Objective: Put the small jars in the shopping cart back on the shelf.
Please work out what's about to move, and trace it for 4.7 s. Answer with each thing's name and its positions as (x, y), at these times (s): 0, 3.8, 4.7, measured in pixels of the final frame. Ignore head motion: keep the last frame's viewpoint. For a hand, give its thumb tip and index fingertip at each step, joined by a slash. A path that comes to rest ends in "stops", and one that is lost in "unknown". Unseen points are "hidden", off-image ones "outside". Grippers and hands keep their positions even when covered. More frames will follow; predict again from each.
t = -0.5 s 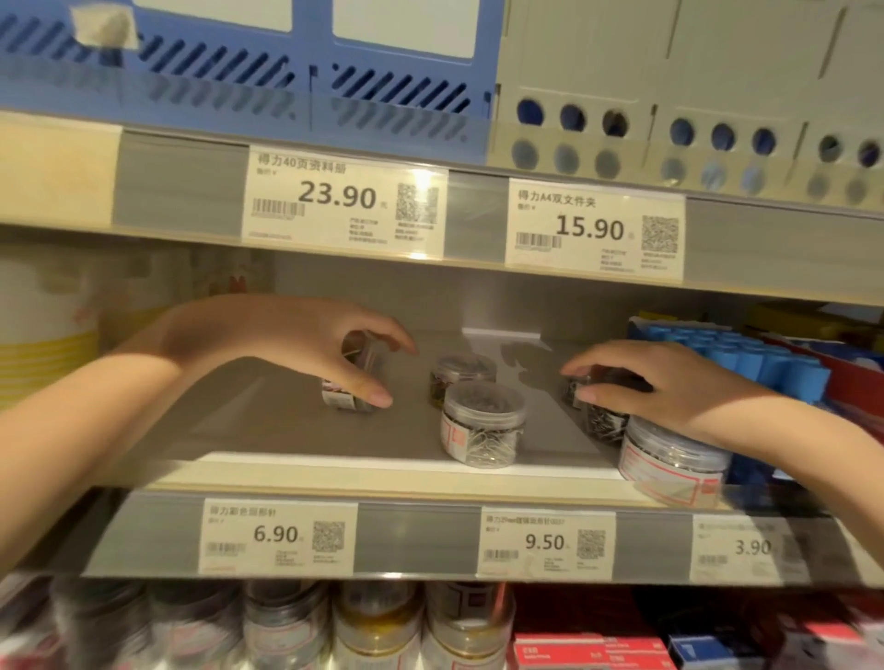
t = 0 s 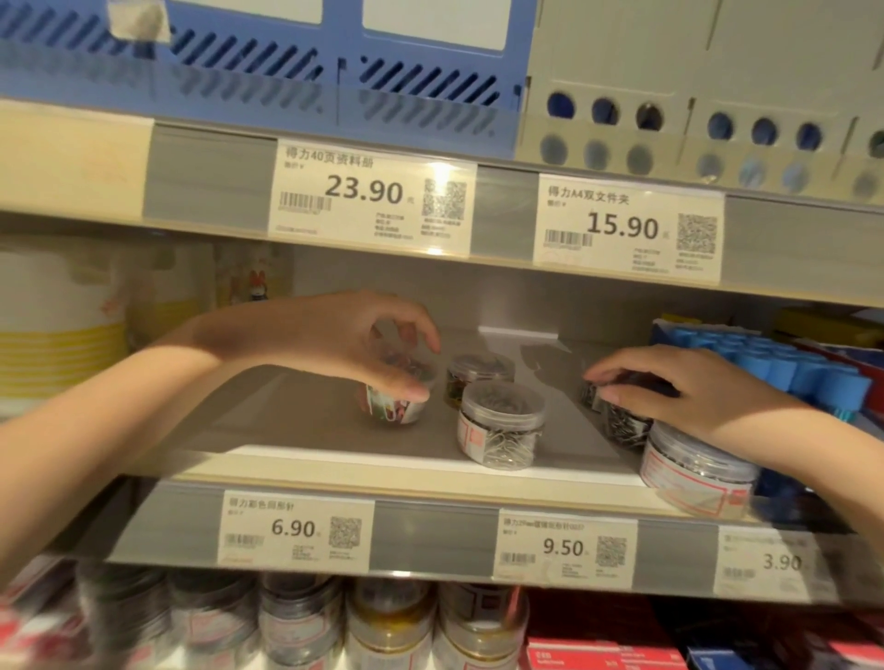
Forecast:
clear jar of colored paper clips: (398, 390) (385, 403) (385, 403)
left hand: (429, 400)/(450, 359) (448, 368)/(468, 306) (172, 416)/(191, 430)
right hand: (594, 390)/(573, 381) (556, 393)/(532, 371) (394, 418)/(344, 365)

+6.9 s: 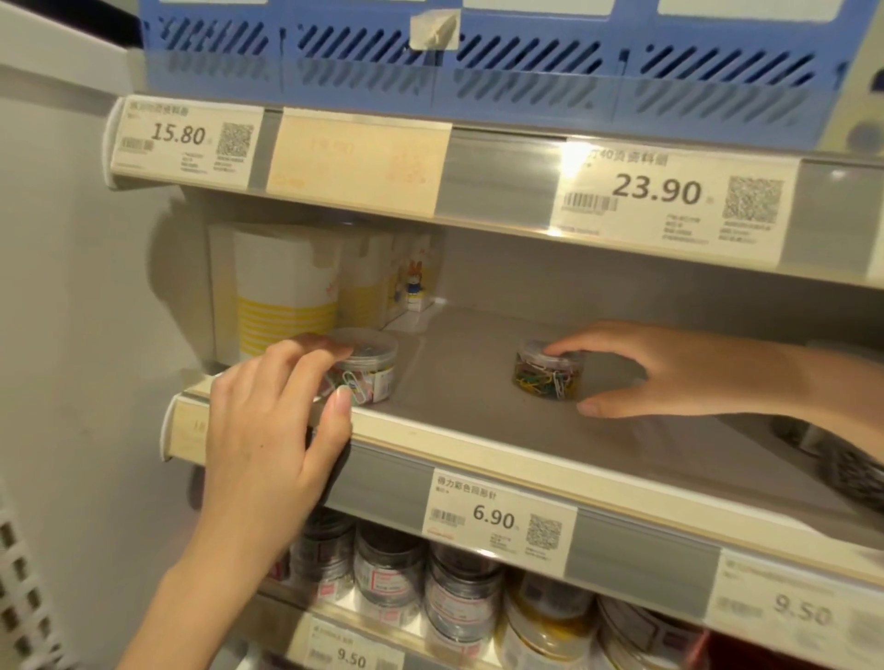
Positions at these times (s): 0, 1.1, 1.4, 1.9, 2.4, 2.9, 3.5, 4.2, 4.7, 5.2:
small jar of dark multicolored clips: (548, 370) (399, 342) (395, 343) (391, 347) (391, 347) (391, 347) hidden hidden hidden hidden
left hand: (335, 378)/(326, 367) (334, 375)/(328, 363) (332, 377)/(327, 364) (334, 378)/(327, 359) (384, 401)/(374, 345) (676, 663)/(659, 533) unknown
right hand: (573, 407)/(535, 348) (424, 363)/(373, 320) (424, 369)/(370, 319) (402, 378)/(366, 318) (437, 380)/(439, 324) outside/(765, 552) unknown

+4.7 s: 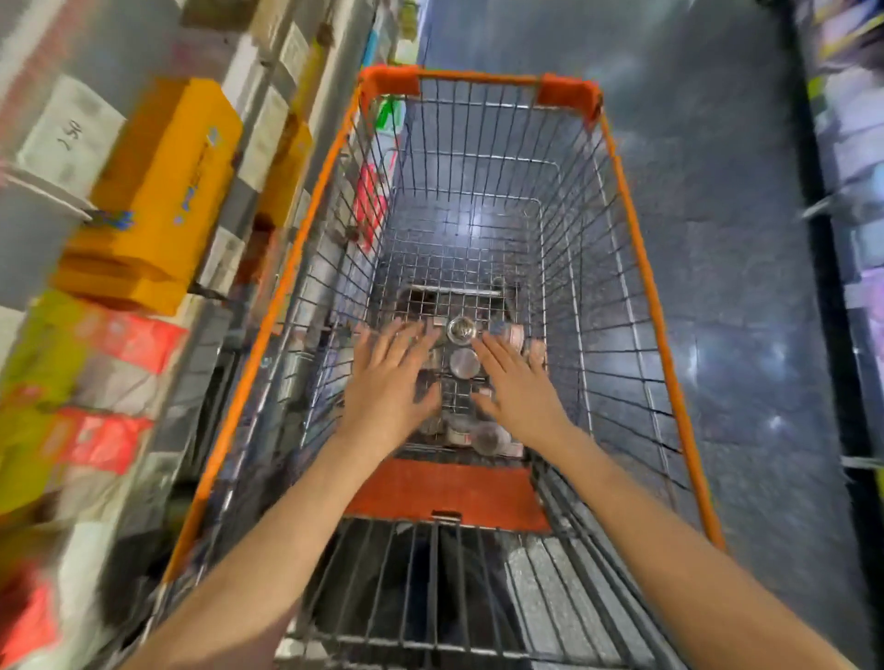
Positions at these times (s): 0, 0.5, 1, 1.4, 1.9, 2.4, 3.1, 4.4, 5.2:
small jar of bright multicolored clips: (466, 363) (466, 363) (466, 363) (466, 363) (450, 378) (426, 404) (410, 433) hidden hidden
clear jar of shiny metal clips: hidden hidden (478, 391) (478, 391) (478, 391) (478, 391) (478, 391) (454, 396) (424, 418)
left hand: (439, 377)/(435, 322) (436, 385)/(436, 344) (410, 398)/(406, 361) (407, 406)/(404, 372) (416, 429)/(417, 381) (436, 437)/(417, 388) (423, 458)/(407, 418) (440, 458)/(422, 404) (441, 457)/(424, 411)
right hand: (469, 389)/(476, 332) (469, 388)/(469, 351) (466, 381)/(453, 345) (465, 387)/(456, 355) (445, 397)/(444, 361) (421, 428)/(418, 389) (478, 419)/(485, 385) (450, 424)/(452, 393) (424, 448)/(421, 405)

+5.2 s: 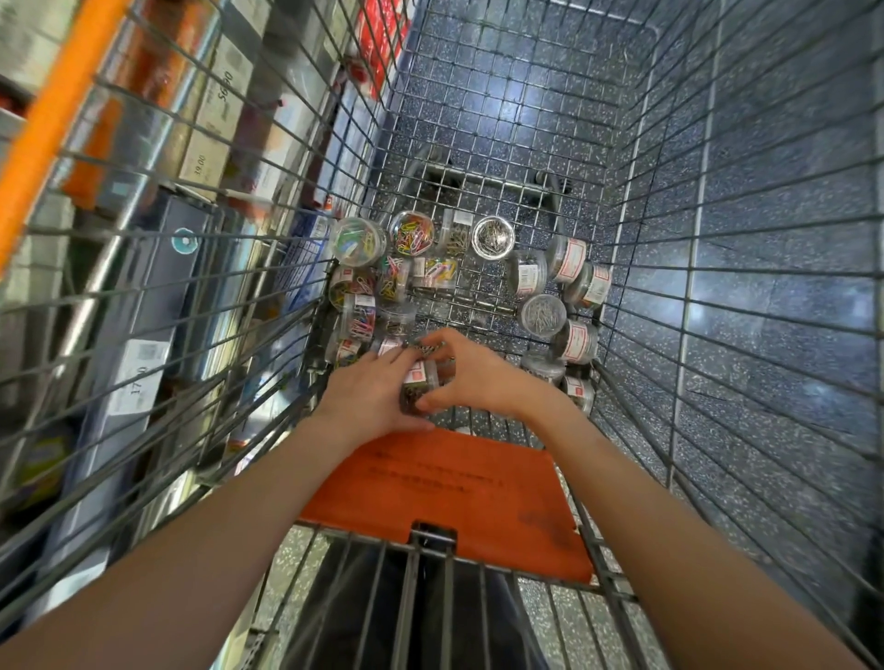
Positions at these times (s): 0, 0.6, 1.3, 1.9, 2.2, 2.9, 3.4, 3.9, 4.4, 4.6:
clear jar of shiny metal clips: (418, 383) (413, 377) (411, 378) (392, 368) (367, 375) hidden hidden hidden hidden hidden
clear jar of silver pins with red-white label: (472, 373) (471, 370) (468, 367) (484, 334) (478, 295) hidden hidden hidden hidden hidden
left hand: (439, 421)/(423, 349) (435, 407)/(406, 337) (435, 407)/(406, 338) (422, 386)/(390, 322) (433, 387)/(377, 276) unknown
right hand: (416, 406)/(419, 339) (463, 397)/(468, 345) (457, 385)/(465, 340) (471, 359)/(484, 300) (467, 345)/(483, 244) unknown

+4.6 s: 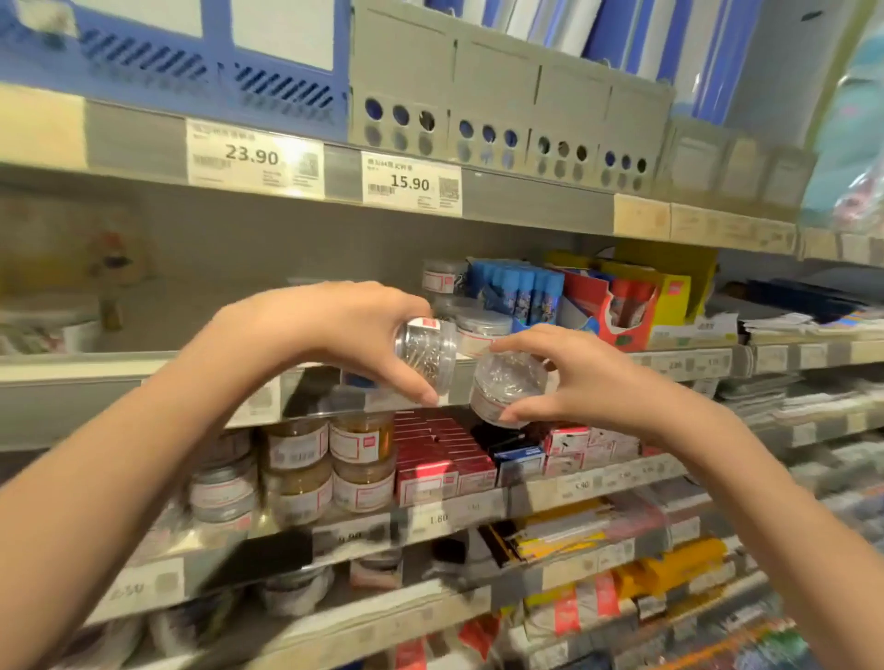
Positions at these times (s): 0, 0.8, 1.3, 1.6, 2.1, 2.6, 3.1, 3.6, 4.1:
small jar of bright multicolored clips: hidden (275, 334) (286, 332) (291, 319) stops
clear jar of shiny metal clips: (425, 355) (331, 317) (339, 315) (345, 314) (353, 308) (355, 312) (356, 323) (368, 322) (420, 290)
clear jar of silver pins with red-white label: (508, 387) (420, 301) (418, 316) (420, 301) (449, 275) (463, 285) stops
left hand: (447, 399)/(427, 340) (351, 346)/(327, 348) (364, 337)/(348, 304) (365, 343)/(359, 308) (377, 325)/(368, 300) (375, 326)/(366, 296) (371, 342)/(378, 309) (386, 340)/(399, 301) (441, 308)/(451, 259)
right hand: (491, 417)/(476, 341) (403, 320)/(401, 264) (404, 333)/(392, 287) (408, 317)/(395, 267) (438, 289)/(430, 247) (449, 290)/(443, 263) (451, 290)/(444, 257) (450, 292)/(445, 262) (462, 289)/(460, 258)

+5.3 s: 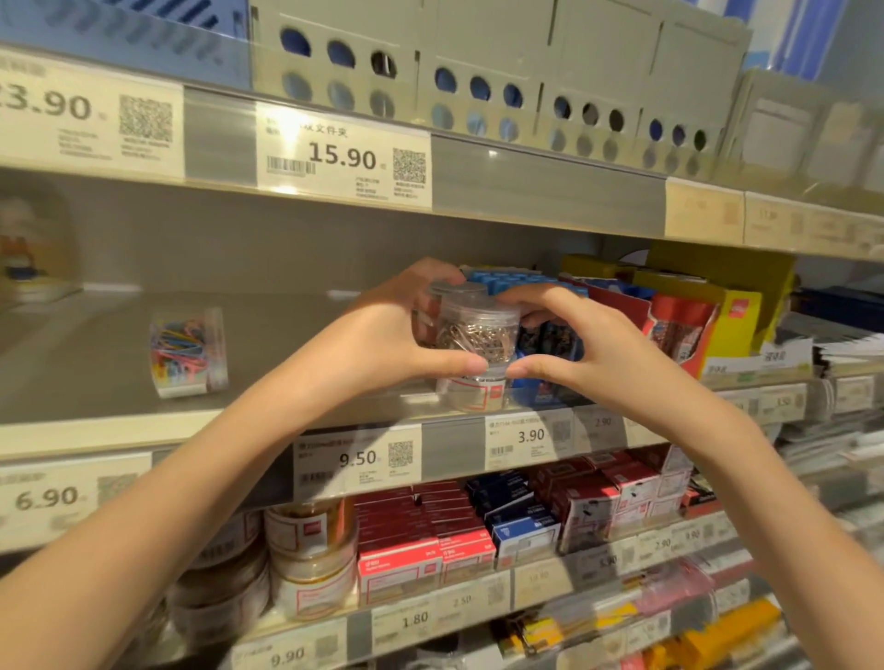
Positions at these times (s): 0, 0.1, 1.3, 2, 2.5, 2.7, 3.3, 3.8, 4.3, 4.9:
small jar of bright multicolored clips: (188, 352) (188, 352) (188, 352) (177, 350) (20, 332) (35, 332) (37, 334) outside outside outside
left hand: (486, 358)/(472, 272) (487, 365)/(479, 271) (240, 283)/(266, 245) outside outside outside outside outside outside outside
right hand: (500, 371)/(490, 297) (499, 371)/(494, 297) (310, 340)/(308, 266) (176, 396)/(171, 303) (29, 368)/(48, 289) (41, 343)/(31, 287) (86, 357)/(50, 304) (8, 357)/outside outside (21, 372)/(44, 299)

